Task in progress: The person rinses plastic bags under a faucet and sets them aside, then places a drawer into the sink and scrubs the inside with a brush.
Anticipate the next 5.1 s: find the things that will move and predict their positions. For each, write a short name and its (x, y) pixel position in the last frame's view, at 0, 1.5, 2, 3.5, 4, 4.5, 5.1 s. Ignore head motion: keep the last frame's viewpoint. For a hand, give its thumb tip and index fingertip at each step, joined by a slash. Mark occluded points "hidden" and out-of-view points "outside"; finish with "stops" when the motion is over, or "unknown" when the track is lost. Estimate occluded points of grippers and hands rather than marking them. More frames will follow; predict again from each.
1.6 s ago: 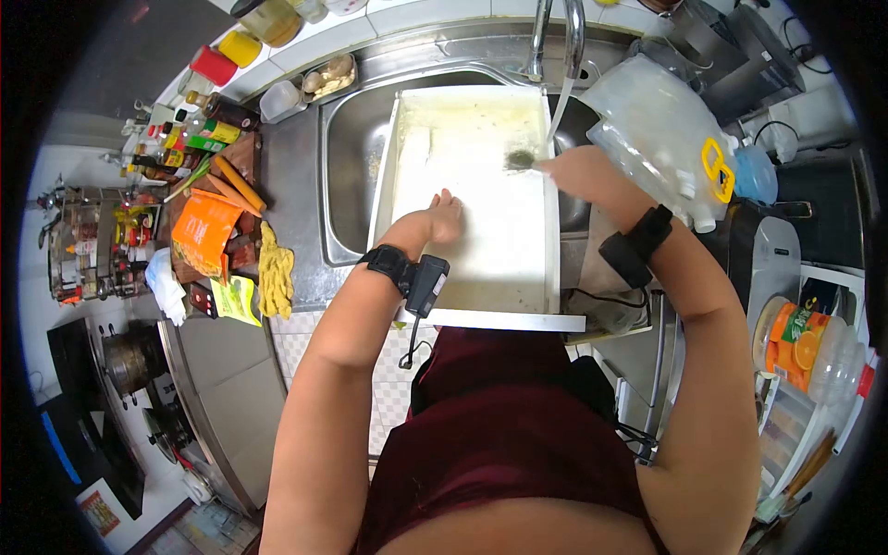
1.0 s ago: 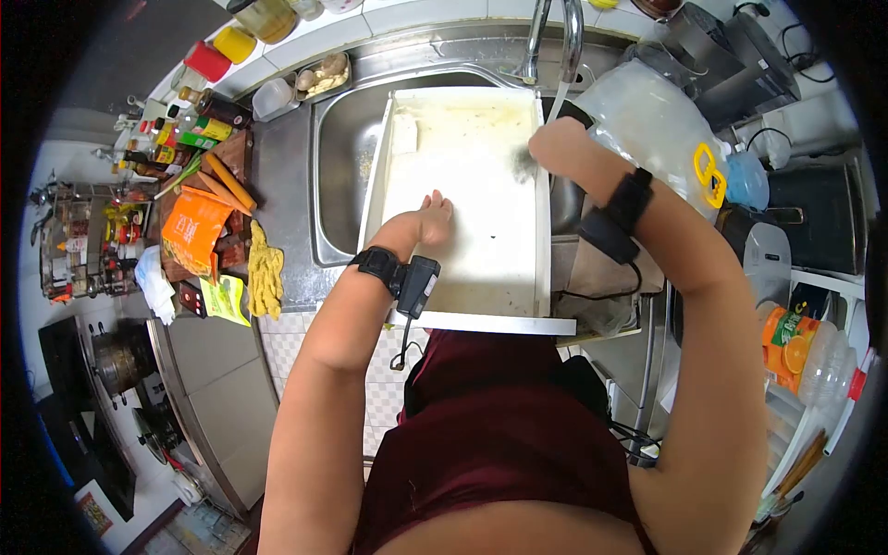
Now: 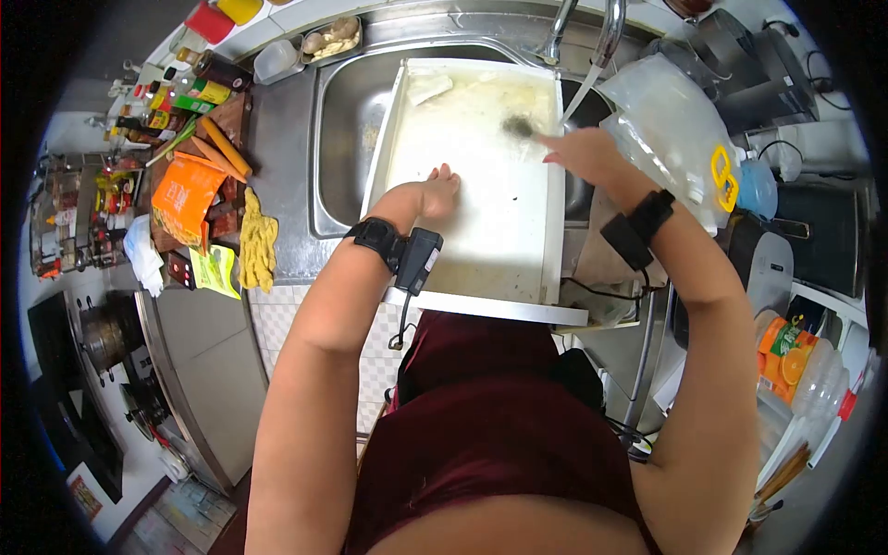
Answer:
dark-bristled scrub brush: (527, 132) (454, 249) (427, 241) (469, 258) (443, 224) (425, 266) (524, 259)
left hand: (440, 209)/(452, 175) (455, 194)/(456, 183) (453, 201)/(455, 190) (447, 150)/(428, 155) (445, 152)/(433, 156) unknown
right hand: (556, 155)/(548, 151) (494, 248)/(470, 250) (455, 250)/(432, 250) (515, 248)/(484, 250) (497, 234)/(469, 232) (487, 249)/(458, 254) (572, 238)/(544, 248)

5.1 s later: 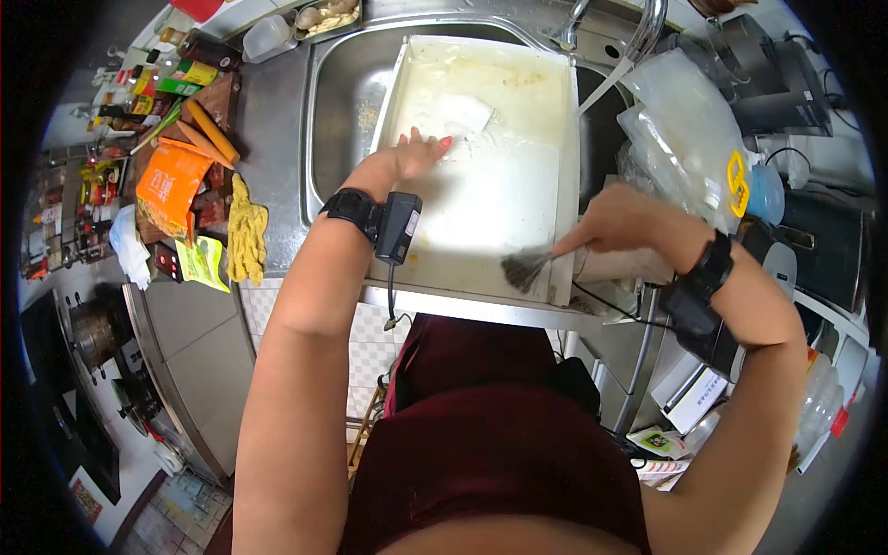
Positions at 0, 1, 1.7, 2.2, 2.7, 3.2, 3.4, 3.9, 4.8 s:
dark-bristled scrub brush: (537, 259) (522, 95) (561, 204) (553, 203) (541, 106) (551, 91) (557, 93) (564, 95) (471, 98)
left hand: (450, 140)/(434, 140) (500, 142)/(479, 143) (501, 152)/(474, 140) (505, 153)/(490, 144) (504, 169)/(472, 141) (552, 104)/(533, 79) (552, 61)/(530, 40) (581, 53)/(577, 20) (455, 166)/(445, 155)
right hand: (589, 239)/(559, 248) (542, 122)/(537, 116) (594, 171)/(577, 186) (597, 185)/(580, 193) (568, 140)/(554, 125) (572, 113)/(569, 105) (570, 107)/(569, 101) (577, 108)/(578, 100) (505, 115)/(501, 117)

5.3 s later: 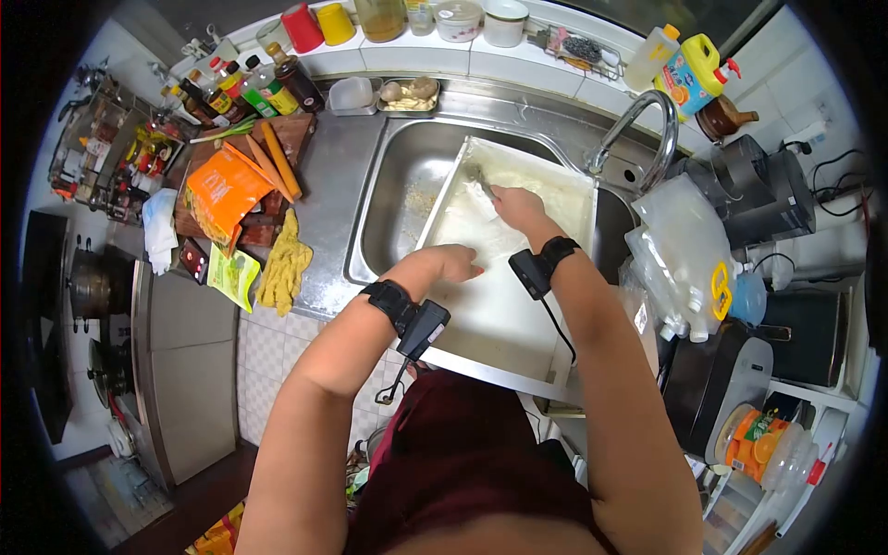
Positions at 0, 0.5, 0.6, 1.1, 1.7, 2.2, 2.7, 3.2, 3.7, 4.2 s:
dark-bristled scrub brush: (483, 183) (476, 172) (468, 193) (451, 232) (471, 310) (476, 201) (503, 270) (470, 307) (463, 316) (458, 269)
left hand: (483, 272)/(470, 258) (468, 238)/(464, 234) (456, 220)/(457, 221) (429, 181)/(423, 187) (433, 182)/(426, 192) (451, 203)/(439, 220) (467, 218)/(429, 207) unknown
right hand: (502, 200)/(500, 195) (495, 194)/(492, 185) (500, 210)/(493, 199) (491, 252)/(474, 241) (507, 311)/(493, 308) (497, 221)/(494, 217) (542, 282)/(527, 276) (516, 306)/(497, 304) (513, 300)/(496, 301) (501, 276)/(482, 274)

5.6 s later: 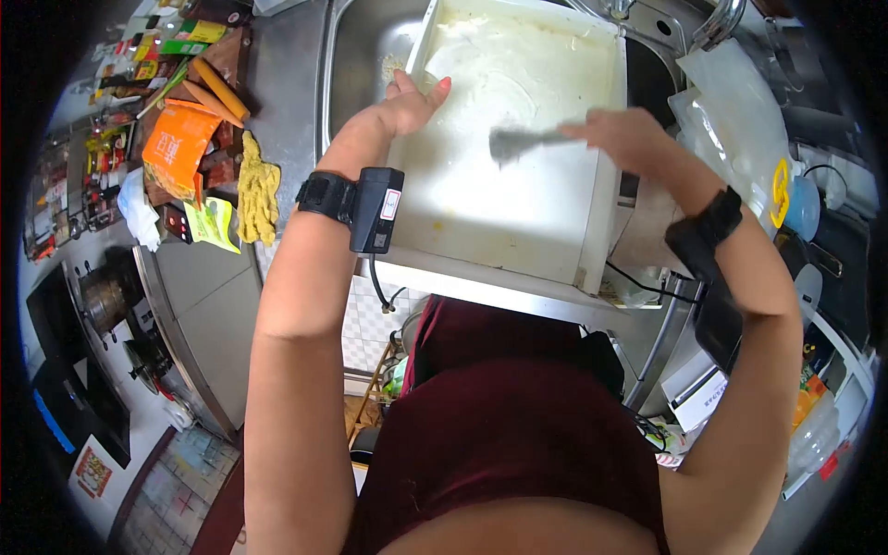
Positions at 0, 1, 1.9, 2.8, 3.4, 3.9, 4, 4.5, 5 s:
dark-bristled scrub brush: (529, 140) (501, 226) (579, 221) (594, 100) (502, 111) (585, 246) (590, 244) (576, 55) (472, 223)
right hand: (594, 139)/(562, 130) (566, 177)/(535, 189) (590, 176)/(582, 187) (614, 61)/(618, 64) (564, 113)/(540, 106) (610, 198)/(594, 209) (610, 187)/(602, 198) (609, 59)/(606, 55) (542, 187)/(512, 192)

